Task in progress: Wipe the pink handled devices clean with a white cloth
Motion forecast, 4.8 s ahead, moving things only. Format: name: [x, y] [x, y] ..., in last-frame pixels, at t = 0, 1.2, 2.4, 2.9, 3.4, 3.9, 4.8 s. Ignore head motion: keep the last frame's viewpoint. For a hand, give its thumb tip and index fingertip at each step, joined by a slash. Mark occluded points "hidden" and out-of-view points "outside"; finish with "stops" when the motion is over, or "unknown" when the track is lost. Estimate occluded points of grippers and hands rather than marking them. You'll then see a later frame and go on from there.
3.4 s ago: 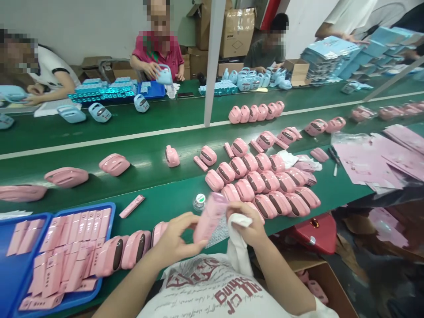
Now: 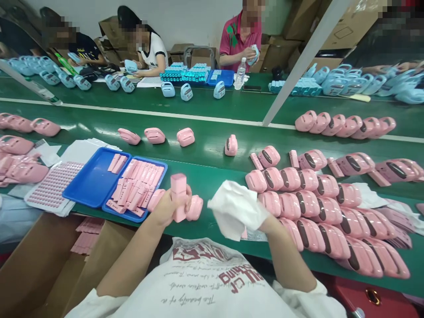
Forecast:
white cloth: [235, 208] [199, 170] [208, 164] [223, 182] [222, 183] [221, 183] hidden
pink toy microphone: [179, 196] hidden [191, 192] [194, 195] [192, 196] [195, 193] [189, 188]
right hand: [234, 209]/[234, 208] [175, 208]/[174, 189] [207, 183]/[203, 172] [232, 177]/[226, 175] unknown

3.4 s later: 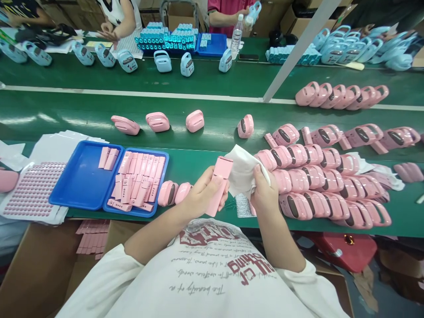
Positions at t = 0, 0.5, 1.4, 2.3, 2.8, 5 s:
white cloth: [243, 167] [246, 168] hidden [252, 135] [235, 166] [303, 173]
pink toy microphone: [219, 186] [219, 182] [213, 179] [192, 171] [195, 173] [206, 188]
pink handled speaker: [246, 126] [246, 126] [246, 126] [254, 123] [219, 160] [225, 170]
clear plastic bottle: [251, 175] [251, 175] [251, 175] [251, 175] [251, 175] [280, 196]
left hand: [223, 175]/[224, 178] [223, 183]/[223, 170] [216, 166]/[218, 171] [193, 161]/[195, 165] [193, 163]/[196, 163] [209, 177]/[211, 176]

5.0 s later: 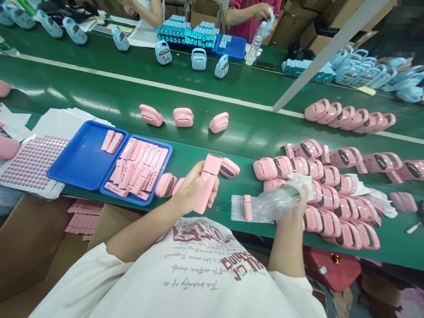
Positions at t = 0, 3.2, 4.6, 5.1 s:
white cloth: [301, 184] hidden hidden [233, 169]
pink toy microphone: [207, 183] [185, 168] stops
pink toy microphone: hidden [158, 171] [208, 176] [205, 162]
clear plastic bottle: [276, 203] [262, 173] stops
left hand: [213, 172]/[214, 172] [162, 165]/[165, 170] [194, 160]/[215, 168] [203, 160]/[211, 162]

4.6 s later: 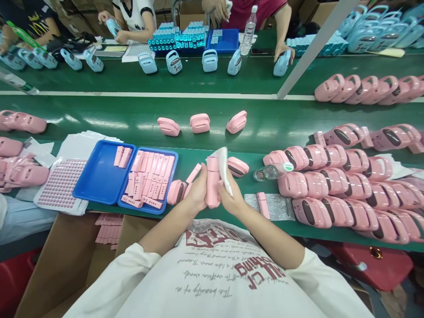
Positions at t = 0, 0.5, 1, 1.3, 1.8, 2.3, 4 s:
white cloth: hidden [241, 169] [237, 168] [265, 142] [272, 140] [289, 141] [332, 176]
pink toy microphone: [213, 182] [208, 169] [218, 161] [227, 153] [254, 131] [258, 133] [258, 133]
pink handled speaker: [237, 167] [234, 168] [231, 168] [250, 149] [269, 134] [277, 134] [277, 134]
pink handled speaker: [237, 122] [237, 122] [237, 122] [237, 122] [237, 122] [239, 132] [201, 163]
pink handled speaker: [200, 123] [200, 123] [200, 123] [200, 123] [200, 123] [200, 123] [188, 154]
clear plastic bottle: [272, 172] [272, 172] [272, 172] [272, 172] [272, 172] [272, 172] [280, 200]
left hand: [198, 165]/[221, 171] [208, 164]/[216, 166] [219, 163]/[223, 161] [231, 156]/[230, 153] [250, 141]/[253, 133] [233, 137]/[232, 137] [175, 143]/[182, 140]

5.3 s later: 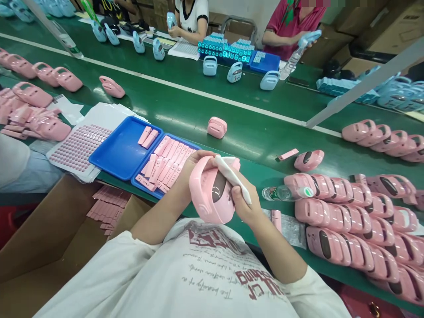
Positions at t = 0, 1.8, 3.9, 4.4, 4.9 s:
white cloth: [232, 177] [241, 173] [269, 195] [240, 193] [228, 170]
pink handled speaker: [212, 190] [218, 173] [225, 185] [224, 188] [221, 193]
left hand: [216, 160]/[212, 156] [212, 163]/[227, 170] [224, 206]/[218, 170] [225, 201]/[232, 182] [219, 198]/[228, 193]
right hand: [230, 201]/[219, 170] [219, 192]/[222, 172] [273, 209]/[271, 184] [243, 181]/[241, 196] [232, 174]/[224, 168]

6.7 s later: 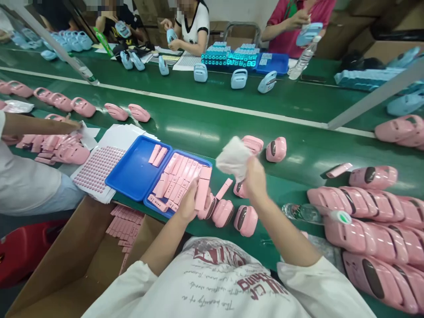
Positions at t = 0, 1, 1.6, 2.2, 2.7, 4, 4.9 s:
white cloth: [234, 158] [225, 201] [262, 185] [246, 197] [257, 185] [229, 211] [273, 186]
pink toy microphone: [202, 189] [231, 178] [224, 201] [226, 200] [226, 203] hidden [235, 154]
pink handled speaker: [252, 144] [252, 144] [252, 144] [252, 144] [252, 144] [252, 144] [268, 167]
left hand: [197, 180]/[206, 183] [220, 184]/[234, 195] [222, 191]/[229, 209] [225, 190]/[230, 214] [227, 188]/[242, 202] unknown
right hand: [250, 154]/[237, 152] [225, 238]/[213, 219] [275, 188]/[265, 180] [242, 193]/[238, 208] [283, 178]/[262, 175] [239, 214]/[231, 215] [276, 173]/[275, 174]

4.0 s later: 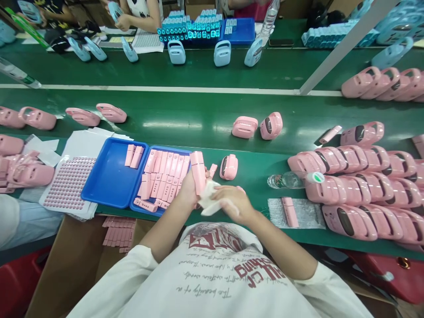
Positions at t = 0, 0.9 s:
white cloth: [212, 198] [255, 163]
pink handled speaker: [244, 127] [249, 141]
right hand: [221, 199]/[216, 201] [256, 150]/[256, 151]

